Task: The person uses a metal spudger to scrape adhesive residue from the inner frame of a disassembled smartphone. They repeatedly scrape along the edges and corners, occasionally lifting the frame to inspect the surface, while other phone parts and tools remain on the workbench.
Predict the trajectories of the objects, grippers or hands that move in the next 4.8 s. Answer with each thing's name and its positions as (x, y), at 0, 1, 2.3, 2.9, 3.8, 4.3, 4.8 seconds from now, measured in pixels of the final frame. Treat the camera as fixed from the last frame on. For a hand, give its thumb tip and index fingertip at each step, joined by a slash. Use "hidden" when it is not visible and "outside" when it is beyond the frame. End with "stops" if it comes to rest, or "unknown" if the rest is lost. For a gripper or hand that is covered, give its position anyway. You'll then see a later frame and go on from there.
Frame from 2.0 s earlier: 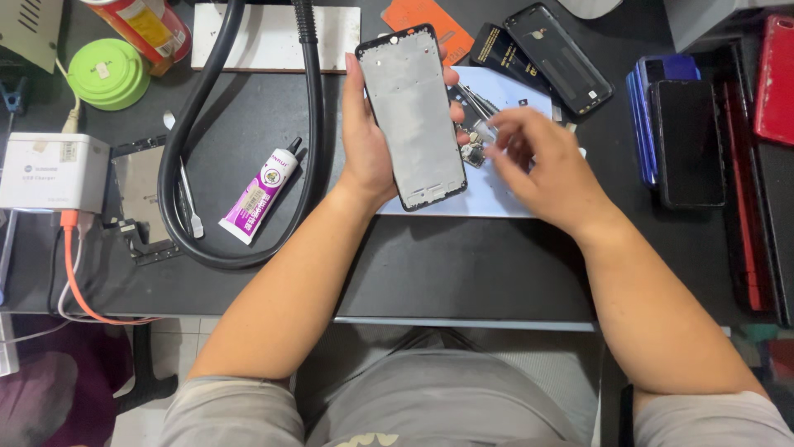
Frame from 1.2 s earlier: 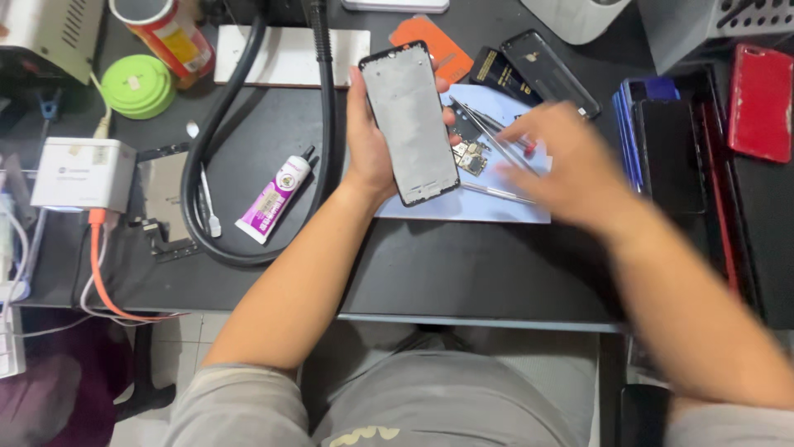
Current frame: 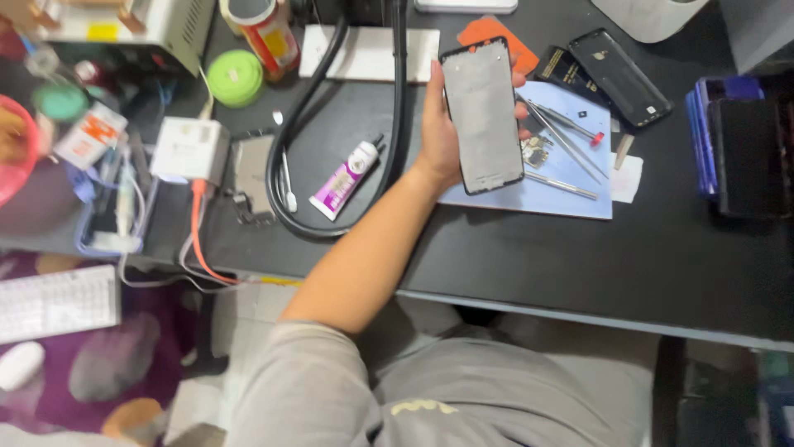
smartphone frame with silver inner plate: (483, 115) (444, 109) (452, 118) (450, 125) (481, 155) (486, 158) (486, 159)
slim metal tweezer-like scraping tool: (564, 143) (564, 143) (517, 110) (660, 10) (549, 76) (543, 74) (542, 78)
left hand: (430, 60)/(509, 55) (391, 57)/(469, 51) (399, 56)/(484, 57) (402, 63)/(485, 66) (450, 83)/(526, 105) (457, 93)/(530, 108) (461, 94)/(532, 116)
right hand: (575, 145)/(591, 124) (602, 161)/(626, 142) (532, 138)/(534, 120) (689, 53)/(743, 33) (536, 111)/(540, 102) stops

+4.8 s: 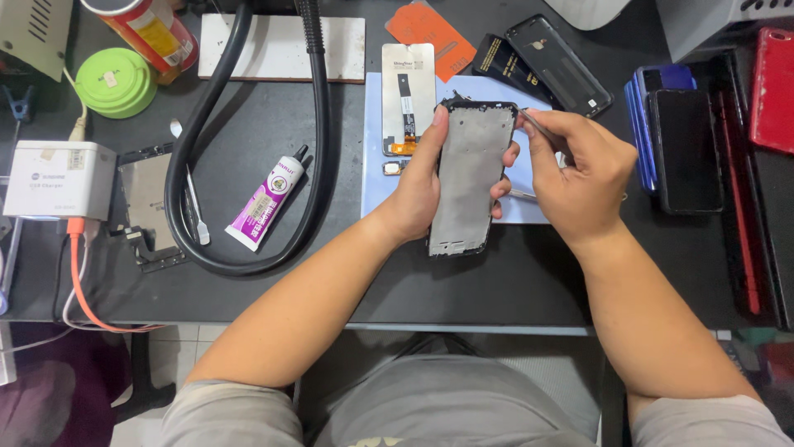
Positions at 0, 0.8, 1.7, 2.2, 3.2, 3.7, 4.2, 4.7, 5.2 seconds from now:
slim metal tweezer-like scraping tool: (550, 135) (545, 133) (541, 129) (547, 129) (569, 130) (535, 147) (560, 139) (573, 120) (553, 119)
left hand: (439, 106)/(519, 127) (438, 103)/(519, 122) (432, 99)/(519, 120) (433, 97)/(524, 126) (436, 101)/(523, 127) (450, 113)/(514, 146) (439, 103)/(520, 123) (442, 112)/(523, 128) (428, 103)/(509, 111)
right hand: (527, 123)/(532, 117) (527, 125)/(528, 116) (535, 121)/(529, 115) (531, 118)/(531, 118) (538, 122)/(551, 111) (524, 130)/(527, 132) (540, 121)/(556, 118) (546, 121)/(562, 101) (562, 124)/(545, 118)

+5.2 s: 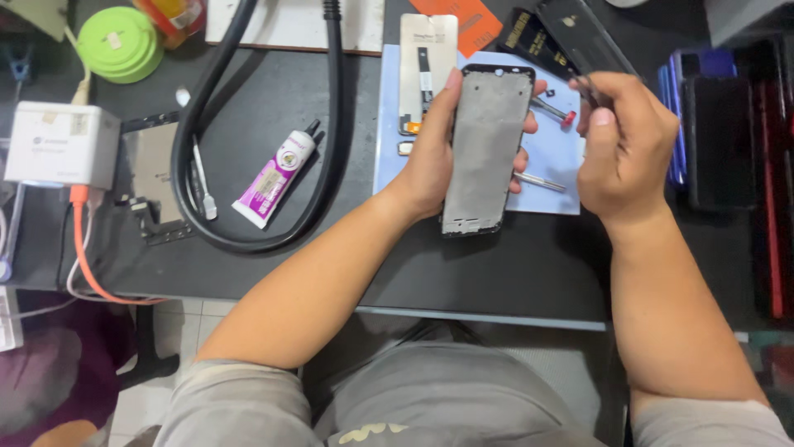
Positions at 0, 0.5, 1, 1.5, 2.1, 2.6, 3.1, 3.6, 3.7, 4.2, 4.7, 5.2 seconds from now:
smartphone frame with silver inner plate: (486, 150) (483, 147) (484, 146) (484, 147) (459, 143) (462, 159) (461, 161) (474, 172) (476, 172) (474, 175) (473, 171) (478, 178)
slim metal tweezer-like scraping tool: (591, 96) (554, 102) (572, 113) (592, 120) (611, 129) (554, 130) (548, 126) (559, 131) (559, 132) (562, 136) (565, 128) (567, 137)
left hand: (454, 71)/(541, 84) (449, 69)/(532, 77) (455, 71)/(533, 80) (451, 67)/(532, 78) (419, 62)/(499, 81) (424, 84)/(501, 90) (421, 87)/(501, 91) (440, 98)/(519, 110) (444, 99)/(525, 118) (449, 106)/(521, 130) (437, 94)/(519, 105) (445, 108)/(522, 132)
right hand: (600, 101)/(581, 94) (558, 107)/(555, 100) (562, 111)/(566, 105) (579, 109)/(590, 101) (597, 127)/(600, 113) (544, 128)/(554, 116) (544, 128)/(550, 114) (542, 128)/(547, 116) (540, 126)/(547, 115) (542, 128)/(547, 119) (549, 126)/(555, 104) (544, 130)/(548, 116)

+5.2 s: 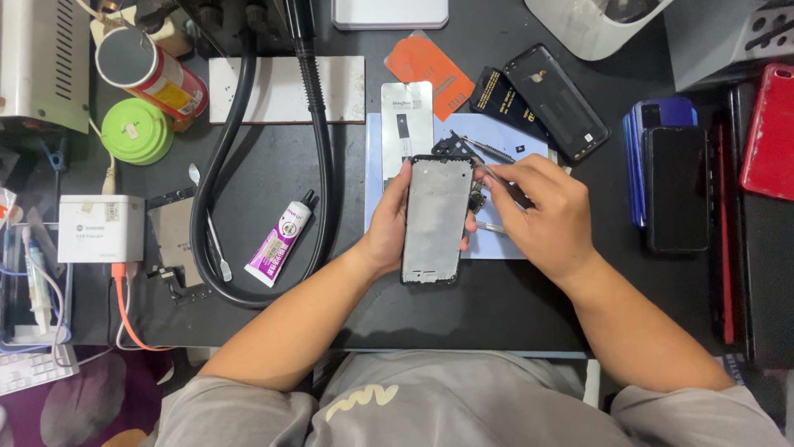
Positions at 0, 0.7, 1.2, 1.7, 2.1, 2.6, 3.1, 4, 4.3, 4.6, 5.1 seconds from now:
smartphone frame with silver inner plate: (437, 220) (436, 222) (436, 221) (435, 222) (436, 223) (432, 224) (433, 230) stops
slim metal tweezer-like scraping tool: (509, 186) (508, 190) (506, 190) (509, 190) (507, 184) (542, 181) (548, 182) (561, 182) (565, 177) (555, 182) (555, 182)
left hand: (404, 160)/(476, 175) (399, 160)/(473, 174) (404, 160)/(476, 177) (411, 161)/(479, 181) (407, 158)/(476, 178) (405, 159)/(474, 168) (410, 159)/(480, 176) (422, 166)/(484, 191) (423, 167)/(483, 192) (421, 166)/(483, 189) (415, 161)/(481, 181)
right hand: (490, 180)/(491, 169) (493, 182)/(491, 169) (491, 184)/(490, 171) (490, 185)/(491, 172) (487, 187)/(484, 174) (498, 175)/(488, 161) (501, 176)/(499, 172) (504, 186)/(503, 180) (508, 184)/(502, 178) (502, 190)/(497, 180) (502, 178)/(507, 167)

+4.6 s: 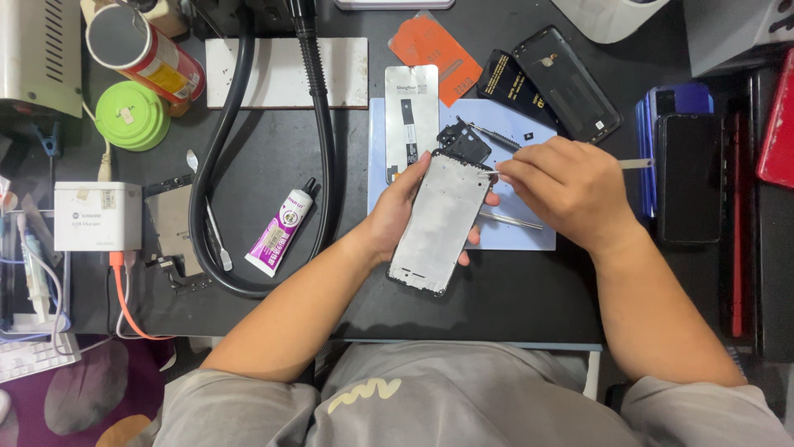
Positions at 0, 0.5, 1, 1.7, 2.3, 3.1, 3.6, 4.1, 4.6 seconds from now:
slim metal tweezer-like scraping tool: (567, 169) (567, 169) (561, 171) (572, 171) (568, 180) (574, 192) (564, 209) (586, 197) (567, 196)
right hand: (511, 176)/(505, 167) (511, 164)/(516, 153) (540, 157)/(539, 153) (551, 160)/(555, 150) (575, 158)/(584, 164) (579, 168)/(563, 148) (578, 152)/(549, 150) (596, 182)/(617, 170) (575, 175)/(611, 159)

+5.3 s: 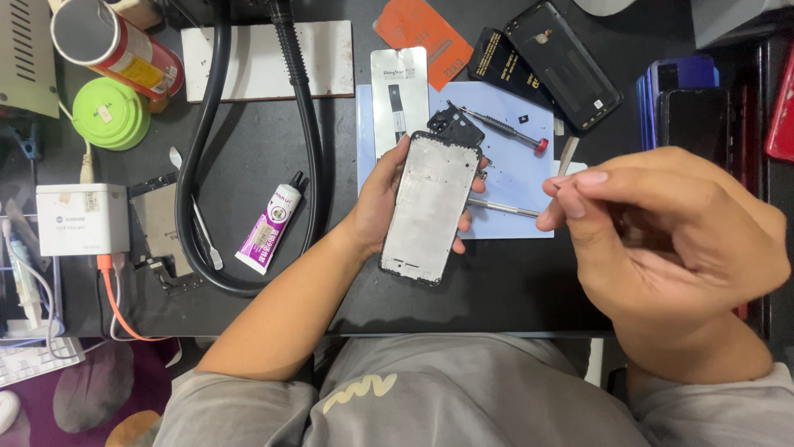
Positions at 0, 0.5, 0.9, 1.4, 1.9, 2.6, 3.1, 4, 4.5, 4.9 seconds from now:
smartphone frame with silver inner plate: (429, 207) (430, 207) (428, 201) (437, 215) (432, 213) (446, 218) (447, 219) (447, 229) stops
slim metal tweezer-like scraping tool: (558, 195) (556, 197) (556, 162) (534, 166) (542, 173) (537, 185) (534, 184) (531, 189) stops
left hand: (406, 135)/(479, 156) (408, 135)/(481, 156) (397, 140)/(475, 148) (420, 146)/(481, 151) (415, 141)/(485, 154) (421, 151)/(492, 184) (422, 154)/(487, 183) (433, 161)/(491, 203) (434, 162)/(493, 204) (437, 166)/(494, 207)
right hand: (567, 180)/(592, 173) (565, 178)/(588, 161) (559, 145)/(549, 131) (492, 168)/(492, 145) (525, 152)/(517, 129) (491, 173)/(485, 156) (487, 169)/(480, 152) (483, 174)/(474, 158) (482, 176)/(473, 160) (479, 180)/(473, 167)

